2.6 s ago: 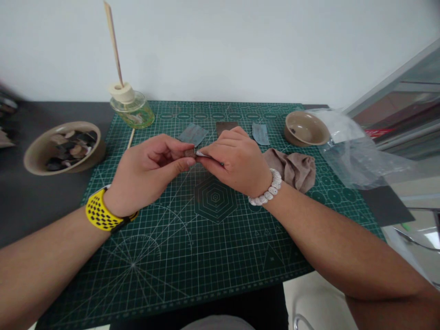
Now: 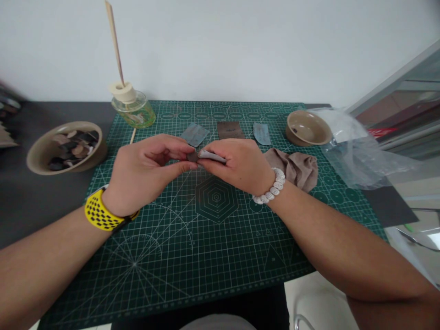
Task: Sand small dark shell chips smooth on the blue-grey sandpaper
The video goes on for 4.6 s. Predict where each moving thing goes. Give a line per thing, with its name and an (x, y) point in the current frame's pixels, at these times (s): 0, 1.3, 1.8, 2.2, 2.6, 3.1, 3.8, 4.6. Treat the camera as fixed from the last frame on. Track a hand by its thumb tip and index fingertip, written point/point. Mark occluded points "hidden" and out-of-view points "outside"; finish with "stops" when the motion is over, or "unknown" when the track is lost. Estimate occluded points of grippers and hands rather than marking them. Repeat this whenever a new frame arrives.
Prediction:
small dark shell chip: (192, 157) (193, 160) (194, 162) (192, 158) (190, 156) (187, 154) (183, 151) (185, 147)
blue-grey sandpaper piece with white back: (210, 156) (208, 159) (207, 161) (211, 155) (206, 155) (195, 163) (195, 157) (197, 151)
left hand: (197, 164)/(194, 157) (196, 166)/(196, 160) (196, 169)/(196, 163) (195, 163)/(194, 159) (195, 163)/(187, 160) (187, 159)/(173, 155) (187, 158)/(172, 155) (189, 154)/(179, 152)
right hand: (196, 159)/(202, 164) (200, 161)/(201, 167) (201, 163)/(204, 170) (198, 156)/(195, 158) (192, 159)/(191, 157) (201, 162)/(177, 158) (204, 158)/(177, 146) (205, 156)/(182, 140)

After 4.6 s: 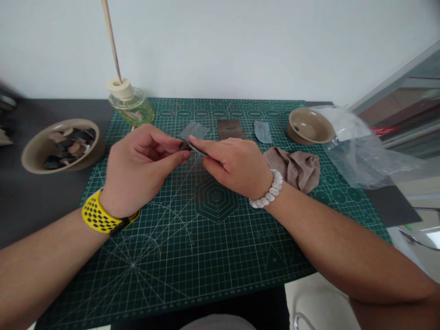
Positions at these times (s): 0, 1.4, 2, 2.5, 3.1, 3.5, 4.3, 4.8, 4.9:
small dark shell chip: (184, 146) (184, 151) (192, 163) hidden hidden hidden hidden hidden hidden
blue-grey sandpaper piece with white back: (197, 149) (197, 154) (204, 169) (203, 167) (174, 134) (174, 136) (174, 137) (155, 127) (158, 128)
left hand: (188, 153)/(178, 150) (189, 152)/(184, 152) (196, 167)/(197, 163) (191, 164)/(192, 162) (164, 133)/(160, 134) (163, 136)/(159, 135) (180, 150)/(168, 138) (150, 124)/(149, 138) (146, 125)/(147, 135)
right hand: (205, 155)/(181, 138) (197, 150)/(203, 164) (200, 163)/(191, 143) (195, 159)/(200, 140) (193, 165)/(196, 161) (192, 171)/(193, 168) (192, 175)/(193, 174) stops

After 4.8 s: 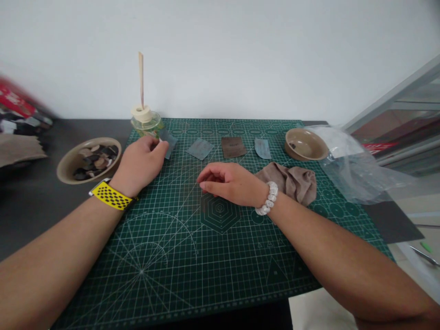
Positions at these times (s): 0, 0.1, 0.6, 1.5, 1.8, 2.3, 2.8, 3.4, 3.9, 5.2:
pair of wooden chopsticks: (142, 88) (142, 88) (142, 88) (142, 88) (142, 88) (142, 88) (150, 94) (143, 90) (145, 65) (175, 76)
left hand: (164, 141)/(162, 153) (160, 142)/(160, 150) (150, 148)/(150, 131) (181, 153)/(184, 152) (178, 148)/(183, 142) (185, 156)/(177, 153) (184, 157)/(176, 155) (169, 135)/(163, 135) (152, 124)/(148, 120) (161, 133)/(154, 126)
right hand: (198, 186)/(198, 186) (198, 186)/(198, 186) (199, 184)/(199, 184) (208, 166)/(201, 164) (207, 165)/(200, 159) (178, 109)/(178, 104) (139, 87)/(157, 75) (131, 77)/(141, 91) (127, 30)/(145, 58) (172, 30)/(194, 71)

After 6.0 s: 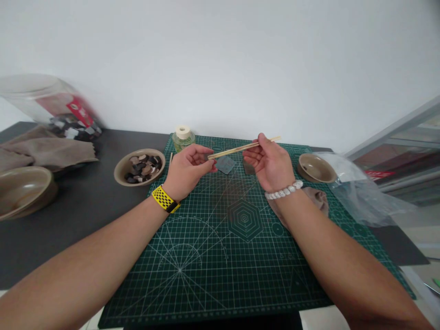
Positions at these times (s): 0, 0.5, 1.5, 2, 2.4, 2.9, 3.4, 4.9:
pair of wooden chopsticks: (244, 147) (242, 151) (246, 152) (247, 151) (247, 152) (252, 139) (226, 110) (189, 101)
left hand: (216, 162)/(211, 154) (218, 165)/(213, 157) (222, 169)/(215, 159) (222, 169)/(214, 159) (223, 169)/(214, 159) (221, 169)/(215, 161) (220, 168)/(215, 163) (219, 169)/(215, 165)
right hand: (255, 128)/(253, 143) (252, 131)/(251, 146) (256, 131)/(254, 147) (258, 130)/(256, 147) (256, 131)/(254, 147) (266, 122)/(259, 137) (232, 90)/(231, 108) (177, 89)/(185, 98)

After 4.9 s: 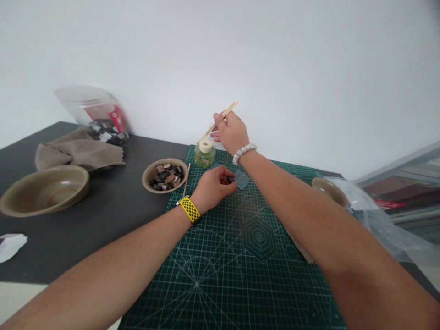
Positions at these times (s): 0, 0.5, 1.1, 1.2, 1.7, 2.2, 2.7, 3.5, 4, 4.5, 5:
small dark shell chip: (231, 179) (232, 179) (231, 178) (231, 178) (217, 158) (209, 151) (208, 154) (210, 156) stops
pair of wooden chopsticks: (219, 121) (230, 115) (219, 110) (217, 113) (222, 112) (227, 112) (225, 114) (229, 113) (225, 112) (221, 119) (214, 132)
left hand: (237, 184)/(234, 180) (238, 184)/(234, 180) (236, 184)/(233, 180) (236, 184)/(233, 180) (222, 160)/(220, 157) (213, 153)/(211, 148) (212, 155)/(209, 154) (213, 157)/(211, 156) stops
right hand: (210, 110)/(213, 118) (223, 99)/(225, 108) (209, 100)/(209, 106) (207, 104)/(208, 108) (215, 102)/(214, 103) (222, 103)/(220, 104) (218, 105)/(216, 103) (220, 103)/(220, 105) (214, 107)/(214, 108) (209, 114)/(210, 116) (204, 130)/(211, 136)

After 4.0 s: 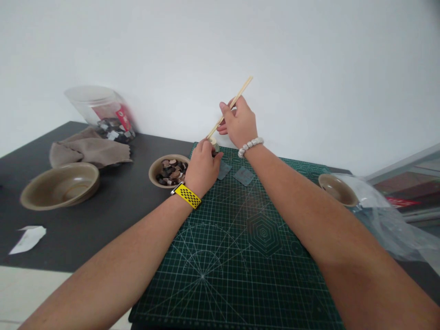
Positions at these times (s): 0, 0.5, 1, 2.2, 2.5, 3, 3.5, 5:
small dark shell chip: (214, 153) (214, 153) (215, 154) (239, 176) (246, 179) (314, 169) hidden hidden
pair of wooden chopsticks: (229, 108) (225, 115) (217, 128) stops
left hand: (217, 154)/(215, 154) (217, 155)/(216, 153) (217, 155)/(217, 154) (235, 183)/(239, 180) (239, 186)/(244, 179) (244, 188)/(246, 182) (245, 189)/(246, 183) (242, 184)/(241, 174)
right hand: (218, 103)/(218, 103) (213, 110)/(214, 112) (208, 126)/(214, 133) (237, 183)/(246, 182) (242, 185)/(247, 181) (310, 173)/(313, 167) (320, 178)/(319, 178) (176, 168)/(173, 168)

